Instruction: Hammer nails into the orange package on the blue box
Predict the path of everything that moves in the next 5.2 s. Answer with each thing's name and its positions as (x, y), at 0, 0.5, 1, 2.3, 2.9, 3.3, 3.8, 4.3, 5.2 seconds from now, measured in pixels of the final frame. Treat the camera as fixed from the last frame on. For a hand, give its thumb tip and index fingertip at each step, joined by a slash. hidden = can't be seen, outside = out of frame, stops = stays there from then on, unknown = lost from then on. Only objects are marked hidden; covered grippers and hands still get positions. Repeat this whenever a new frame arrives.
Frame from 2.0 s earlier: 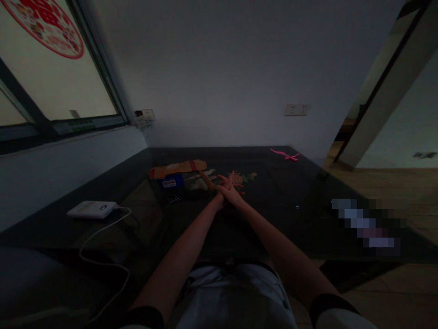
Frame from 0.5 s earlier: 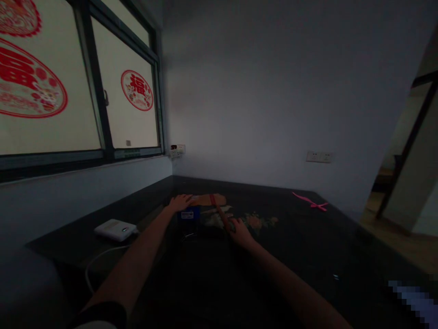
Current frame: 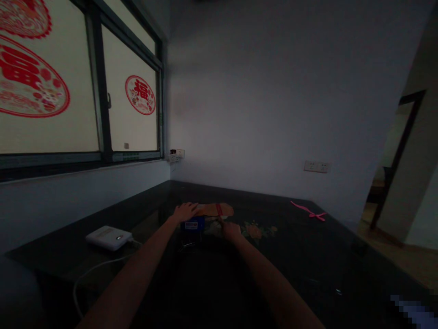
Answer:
wooden-handled hammer: (222, 222) (247, 234) (305, 280) (341, 306) (342, 310) (343, 311) (342, 310) (344, 311) (345, 313)
flat orange package: (211, 210) (229, 215) hidden (274, 262) stops
blue box with white label: (194, 223) (210, 228) hidden (249, 283) stops
bunch of loose nails: (188, 245) (188, 245) (188, 245) hidden hidden hidden hidden (222, 286) (212, 285)
left hand: (198, 209)/(199, 204) (215, 213)/(214, 206) unknown
right hand: (221, 231)/(222, 225) (250, 246)/(249, 239) (313, 292)/(298, 275) (345, 319)/(335, 301) stops

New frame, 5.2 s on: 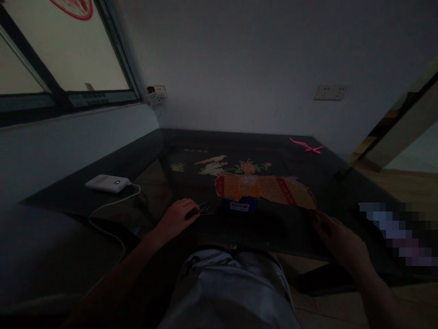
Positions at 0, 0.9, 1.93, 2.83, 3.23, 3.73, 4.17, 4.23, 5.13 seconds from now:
wooden-handled hammer: (317, 218) (317, 217) (317, 216) (322, 204) (333, 173) (289, 176) (277, 172) (275, 173) (268, 180)
small metal nail: hidden (203, 203) (223, 165) (232, 174) (232, 174) (235, 176) (237, 178) stops
left hand: (198, 215)/(199, 213) (206, 204)/(204, 205) (222, 170)/(222, 163) (231, 174)/(231, 171) (231, 171)/(231, 170) (234, 174)/(235, 173) (237, 177)/(238, 176) stops
right hand: (314, 220)/(312, 211) (313, 220)/(312, 212) (313, 221)/(312, 213) (319, 207)/(318, 205) (342, 194)/(336, 197) (308, 213)/(300, 199) (301, 214)/(289, 191) (297, 215)/(285, 193) (286, 210)/(274, 192)

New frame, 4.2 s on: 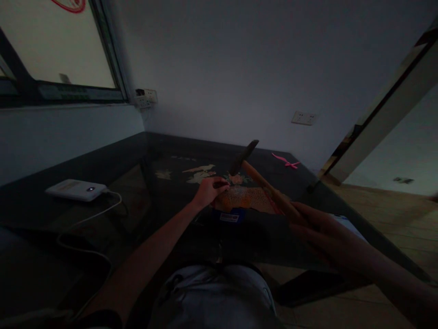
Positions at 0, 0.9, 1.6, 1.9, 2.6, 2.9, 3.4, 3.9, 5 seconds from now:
wooden-handled hammer: (267, 186) (260, 192) (258, 191) (259, 189) (263, 186) (259, 192) (260, 189) (258, 192) (262, 191)
right hand: (288, 226)/(275, 205) (278, 221)/(266, 204) (278, 224)/(266, 207) (279, 224)/(267, 207) (282, 223)/(269, 207) (279, 225)/(266, 210) (280, 225)/(268, 209) (280, 226)/(267, 211) (280, 229)/(269, 215)

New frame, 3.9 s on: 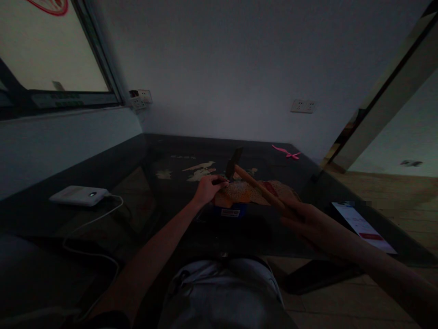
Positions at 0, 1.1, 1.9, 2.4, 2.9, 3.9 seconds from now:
wooden-handled hammer: (257, 186) (261, 185) (273, 190) (286, 207) (294, 210) (286, 218)
small metal nail: hidden hidden hidden hidden (195, 218) (202, 197)
left hand: (227, 184)/(227, 184) (227, 184)/(228, 184) (227, 183)/(229, 182) (209, 178)/(210, 176) (191, 222)/(193, 219) (198, 197)/(194, 194)
right hand: (280, 219)/(267, 205) (280, 222)/(269, 209) (290, 229)/(281, 212) (297, 245)/(289, 228) (298, 254)/(290, 237) (290, 257)/(283, 240)

